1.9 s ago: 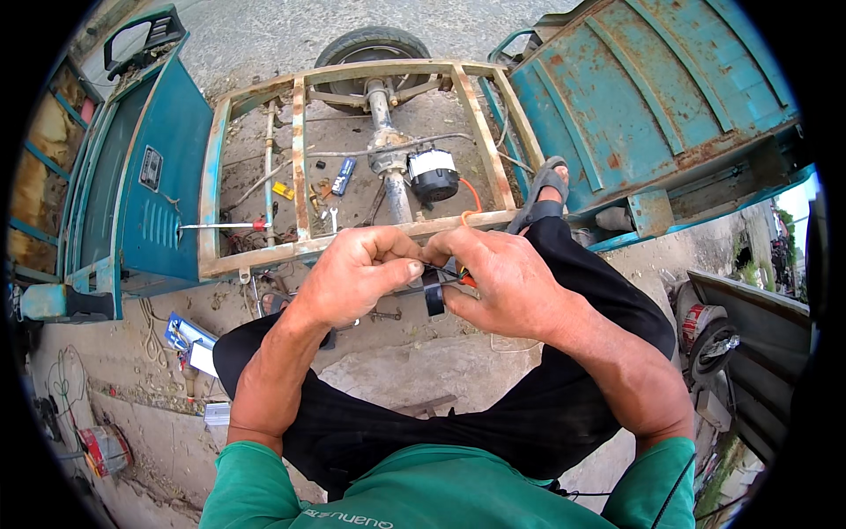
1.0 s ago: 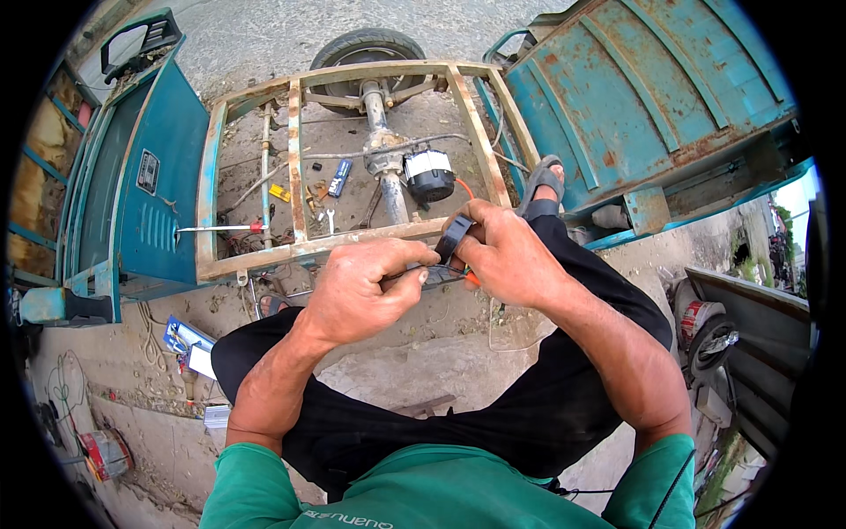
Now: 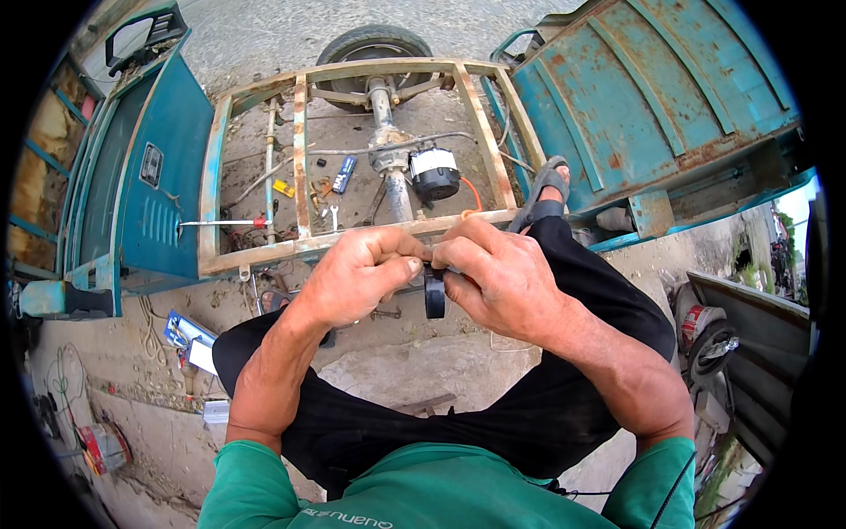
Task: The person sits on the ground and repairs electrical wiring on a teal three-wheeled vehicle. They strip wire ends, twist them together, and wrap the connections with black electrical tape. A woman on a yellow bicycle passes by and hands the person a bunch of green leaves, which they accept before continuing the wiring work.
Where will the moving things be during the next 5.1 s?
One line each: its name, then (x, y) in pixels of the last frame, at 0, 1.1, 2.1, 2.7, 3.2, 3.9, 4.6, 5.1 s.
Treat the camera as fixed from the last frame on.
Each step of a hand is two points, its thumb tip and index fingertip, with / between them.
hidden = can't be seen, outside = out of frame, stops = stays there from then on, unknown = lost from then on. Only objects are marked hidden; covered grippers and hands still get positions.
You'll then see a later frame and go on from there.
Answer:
black electrical tape roll: (435, 292) (452, 245) (435, 291) (460, 244) (449, 296) (453, 263) (459, 243) (441, 276)
orange cable with yellow and black wires: (465, 259) (473, 287) (462, 278) (474, 284) (468, 284) (484, 252) (476, 288) (471, 288)
left hand: (412, 266)/(422, 263) (420, 275)/(422, 256) (420, 266)/(421, 267) (420, 284)/(424, 262) (426, 286)/(431, 272) (421, 264)/(428, 267) (428, 279)/(448, 248) (424, 280)/(438, 257)
right hand: (452, 279)/(448, 255) (454, 244)/(461, 246) (450, 286)/(447, 255) (463, 244)/(468, 252) (462, 257)/(462, 222) (454, 258)/(461, 246) (456, 248)/(460, 263) (459, 251)/(458, 257)

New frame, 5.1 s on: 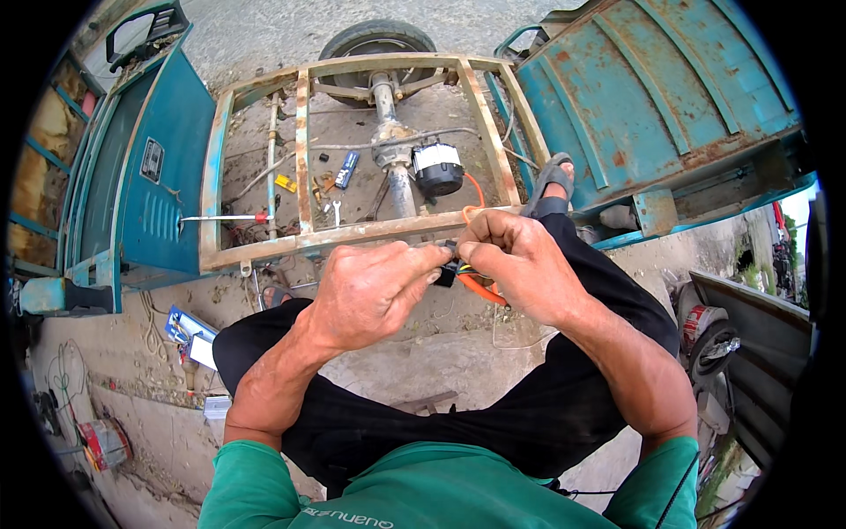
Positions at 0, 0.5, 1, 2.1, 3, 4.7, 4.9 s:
black electrical tape roll: (446, 272) (447, 293) (450, 313) (463, 239) (452, 261) (465, 247) (459, 251)
orange cable with yellow and black wires: (476, 286) (478, 294) (476, 292) (479, 282) (471, 303) (480, 292) (479, 295)
left hand: (429, 277)/(443, 254) (421, 281)/(441, 262) (431, 283)/(436, 282) (431, 278)/(434, 266) (420, 283)/(434, 265) (421, 281)/(429, 269) (421, 282)/(429, 270)
right hand: (465, 248)/(463, 253) (462, 265)/(470, 290) (460, 266)/(464, 275) (463, 245)/(471, 258) (457, 273)/(454, 297) (460, 247)/(453, 262) (455, 254)/(451, 271)

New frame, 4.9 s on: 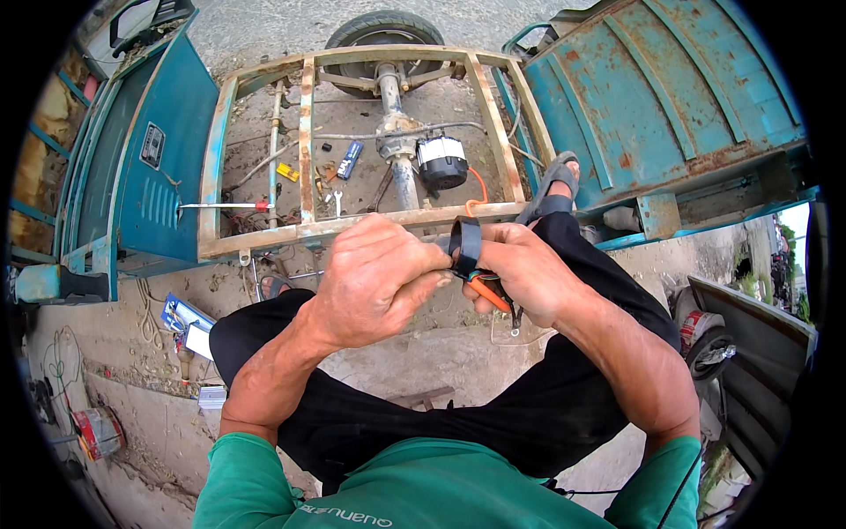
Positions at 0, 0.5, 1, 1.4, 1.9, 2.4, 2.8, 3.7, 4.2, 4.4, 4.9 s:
black electrical tape roll: (465, 246) (439, 246) (442, 255) (439, 277) (443, 270) (453, 229) (433, 225) (415, 261) (494, 323) (478, 332) (444, 296)
orange cable with yellow and black wires: (485, 291) (487, 252) (483, 247) (483, 254) (489, 249) (494, 227) (471, 210) (439, 240) (473, 224) (487, 243) (487, 246)
left hand: (426, 276)/(436, 265) (418, 259)/(413, 252) (373, 242)/(378, 225) (359, 232)/(357, 216) (352, 218)/(350, 213) (367, 197)/(402, 173) (406, 228)/(430, 191) (434, 266)/(433, 267) (508, 363)/(508, 345) (489, 347)/(494, 323) (459, 317)/(464, 291)
right hand: (462, 249)/(457, 266) (464, 252)/(473, 224) (465, 258)/(473, 238) (466, 268)/(468, 253) (474, 259)/(476, 246) (483, 218)/(483, 214) (462, 215)/(466, 209) (438, 249)/(441, 239) (454, 228)/(459, 232) (472, 215)/(465, 219) (477, 211)/(468, 227)

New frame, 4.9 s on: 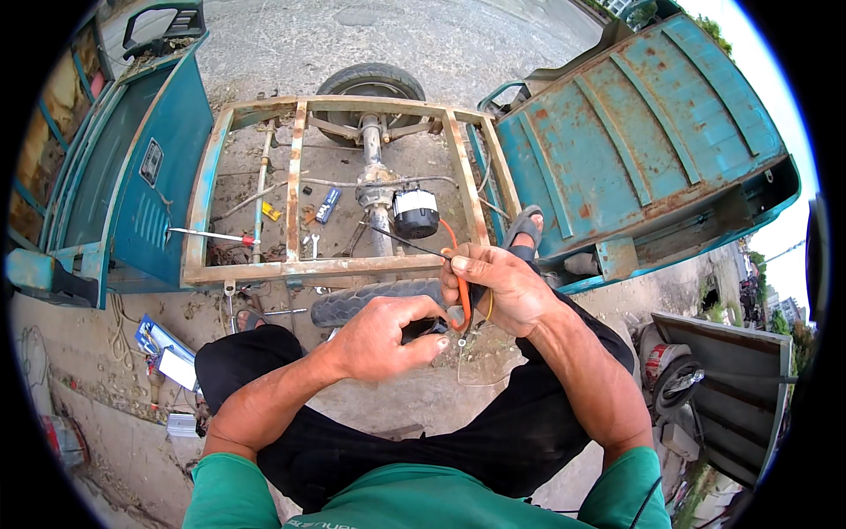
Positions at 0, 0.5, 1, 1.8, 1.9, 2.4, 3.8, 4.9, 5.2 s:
black electrical tape roll: (424, 328) (384, 284) (374, 279) (361, 274) (359, 273) (351, 270) (372, 287) (389, 291) (385, 289)
orange cable with yellow and black wires: (461, 286) (459, 306) (456, 301) (456, 301) (456, 300) (454, 300) (465, 295) (444, 318) (446, 310)
left hand: (437, 345)/(441, 324) (404, 275)/(414, 265) (401, 273)/(404, 272) (387, 264)/(392, 270) (396, 275)/(397, 275) (384, 266)/(384, 273) (406, 295)/(413, 258) (422, 300)/(426, 291) (415, 301)/(412, 298)
right hand: (454, 257)/(445, 270) (439, 288)/(441, 293) (433, 297)/(440, 294) (432, 295)/(440, 297) (431, 295)/(439, 296) (436, 294)/(435, 279) (445, 316)/(451, 293) (429, 341)/(431, 312) (440, 328)/(437, 311)

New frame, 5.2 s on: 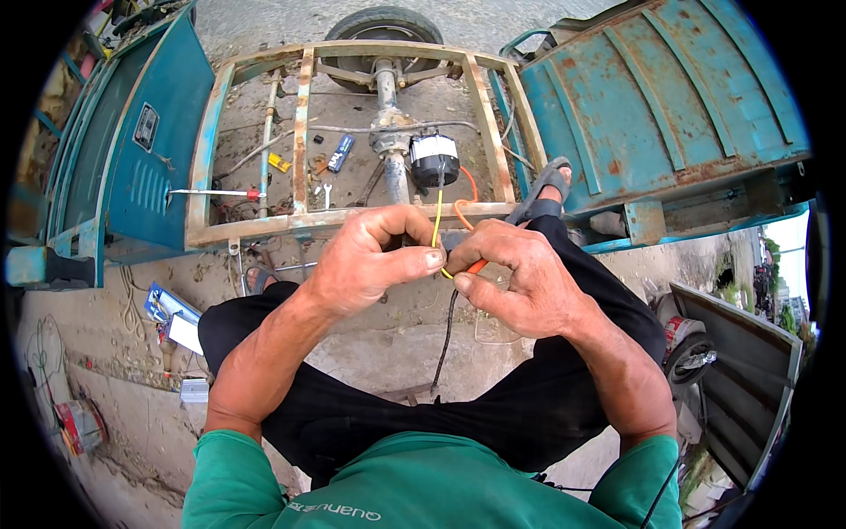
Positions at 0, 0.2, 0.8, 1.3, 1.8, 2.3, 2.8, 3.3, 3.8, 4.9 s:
black electrical tape roll: (400, 243) (398, 240) (396, 241) hidden hidden hidden hidden (372, 208) (388, 224) (425, 245)
orange cable with yellow and black wires: (472, 268) (479, 264) (471, 255) (444, 255) (448, 259) (453, 242) (439, 231) (455, 189) (458, 207) (471, 217)
left hand: (435, 257)/(432, 254) (434, 251)/(430, 250) (440, 255)/(430, 254) (430, 239)/(422, 238) (420, 226)/(414, 230) (409, 205)/(406, 210) (398, 197)/(397, 201) (362, 152)/(401, 170) (356, 164)/(419, 163) (426, 178)/(462, 193)
right hand: (465, 289)/(461, 270) (474, 281)/(471, 265) (461, 255)/(479, 244) (423, 276)/(434, 279) (422, 275)/(425, 282) (444, 228)/(418, 243) (432, 225)/(420, 241) (451, 185)/(459, 209) (424, 229)/(432, 206) (451, 230)/(463, 219)

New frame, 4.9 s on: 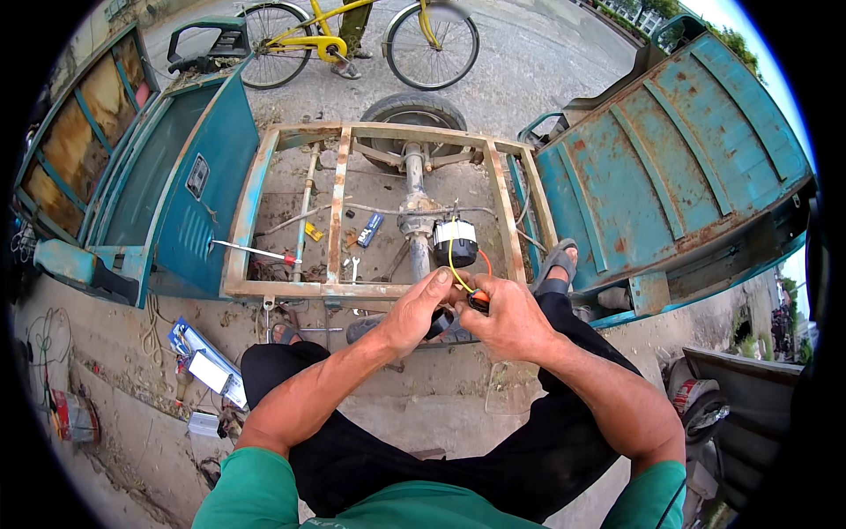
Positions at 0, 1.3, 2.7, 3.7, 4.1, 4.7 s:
orange cable with yellow and black wires: (478, 299) (466, 312) (474, 308) (464, 333) (462, 339) (461, 341)
left hand: (442, 267)/(473, 279) (443, 280)/(468, 284) (430, 281)/(449, 282) (429, 281)/(448, 287) stops
right hand: (461, 310)/(473, 301) (450, 320)/(462, 307) (448, 319)/(459, 302) (440, 354)/(447, 322) (439, 360)/(452, 339) (439, 366)/(453, 343)

